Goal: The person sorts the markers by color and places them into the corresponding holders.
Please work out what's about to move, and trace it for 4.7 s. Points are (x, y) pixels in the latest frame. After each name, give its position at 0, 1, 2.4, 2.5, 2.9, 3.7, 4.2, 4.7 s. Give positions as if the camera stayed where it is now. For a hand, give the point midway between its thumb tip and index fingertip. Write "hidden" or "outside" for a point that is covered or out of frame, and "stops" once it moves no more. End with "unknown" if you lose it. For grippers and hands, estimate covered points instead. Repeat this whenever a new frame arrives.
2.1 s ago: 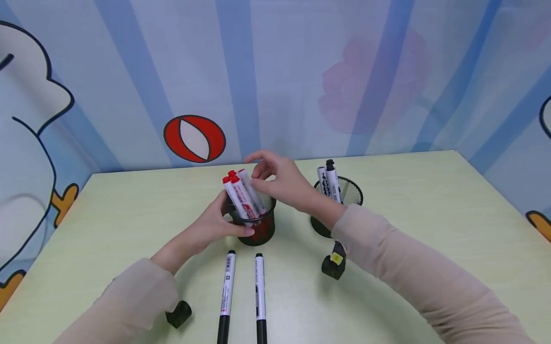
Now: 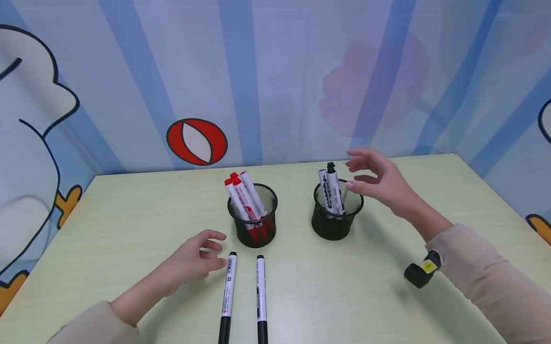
black-capped white marker: (228, 299) (227, 299) (224, 296) (225, 294) (230, 290) (252, 279) (272, 263) (289, 242)
left hand: (231, 243) (237, 259) (244, 262) (246, 261) (251, 255) (271, 246) (288, 232) (297, 212)
right hand: (341, 168) (338, 187) (333, 201) stops

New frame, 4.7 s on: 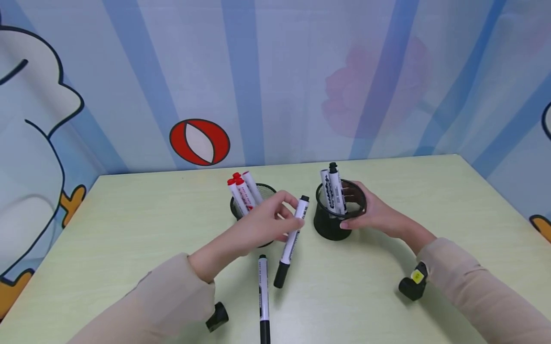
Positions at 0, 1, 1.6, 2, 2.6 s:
black-capped white marker: (292, 242) (316, 199) (318, 186) (318, 180) (321, 182)
left hand: (299, 212) (313, 174) (310, 163) (306, 157) (311, 160)

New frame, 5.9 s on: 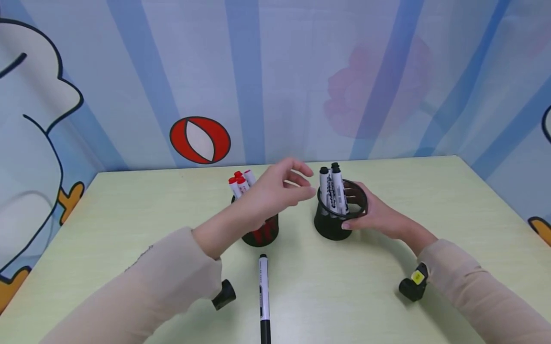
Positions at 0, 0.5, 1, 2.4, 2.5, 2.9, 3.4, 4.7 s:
black-capped white marker: (264, 302) (264, 302) (264, 302) (254, 298) (250, 297) (249, 296) (259, 297) (308, 260)
left hand: (310, 182) (290, 210) (269, 239) (265, 269) (266, 268) (266, 268) (276, 268) (312, 229)

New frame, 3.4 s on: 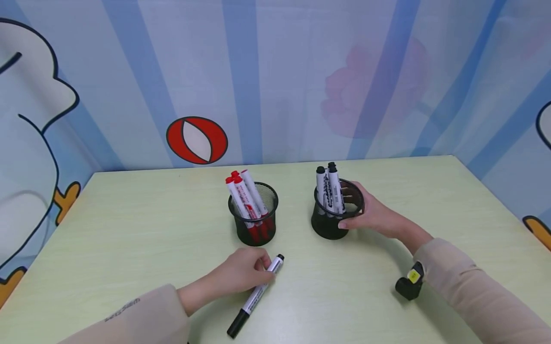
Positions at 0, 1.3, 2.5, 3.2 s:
black-capped white marker: (256, 295) (304, 259) (317, 187) (320, 179)
left hand: (273, 267) (308, 228) (309, 166) (310, 157)

